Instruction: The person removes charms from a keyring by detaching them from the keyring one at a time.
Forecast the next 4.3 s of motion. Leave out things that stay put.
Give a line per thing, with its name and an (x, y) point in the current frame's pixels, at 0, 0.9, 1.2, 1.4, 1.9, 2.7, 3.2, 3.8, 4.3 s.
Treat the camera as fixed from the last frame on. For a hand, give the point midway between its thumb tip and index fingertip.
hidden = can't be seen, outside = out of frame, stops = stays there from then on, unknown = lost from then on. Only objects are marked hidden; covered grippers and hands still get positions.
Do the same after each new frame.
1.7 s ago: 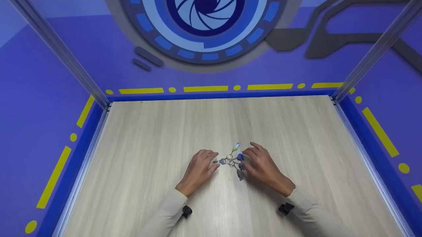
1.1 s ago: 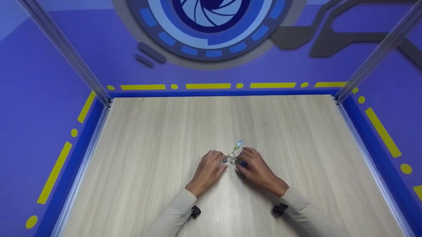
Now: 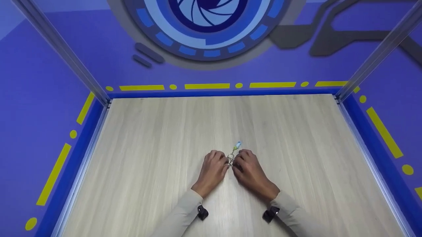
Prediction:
keyring with keys and charms: (231, 159) (232, 160) (232, 160) (231, 160) (233, 161) (233, 163) (233, 166) stops

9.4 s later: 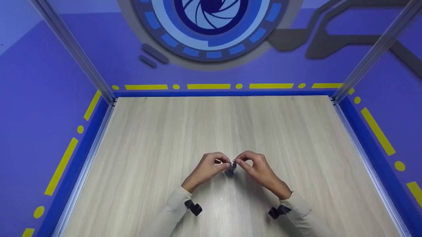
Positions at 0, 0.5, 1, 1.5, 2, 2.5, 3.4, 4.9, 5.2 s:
right hand: (238, 163) (239, 166) (240, 167) (242, 167) (241, 166) (240, 168) (242, 168) stops

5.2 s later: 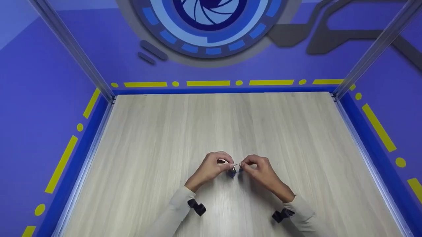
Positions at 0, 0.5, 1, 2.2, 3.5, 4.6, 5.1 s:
blue figure charm: (241, 169) (252, 173) (249, 168) (250, 162) hidden hidden hidden
left hand: (236, 168) (235, 169) (234, 169) (233, 163) (235, 160) (231, 159) (230, 160)
right hand: (244, 168) (256, 169) (257, 161) (252, 153) (234, 163) stops

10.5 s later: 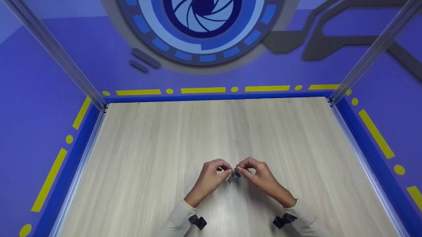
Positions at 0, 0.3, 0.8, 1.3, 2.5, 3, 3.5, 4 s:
left hand: (234, 172) (233, 172) (234, 172) (234, 177) (234, 182) stops
right hand: (240, 171) (240, 172) (243, 171) (241, 176) (241, 178) stops

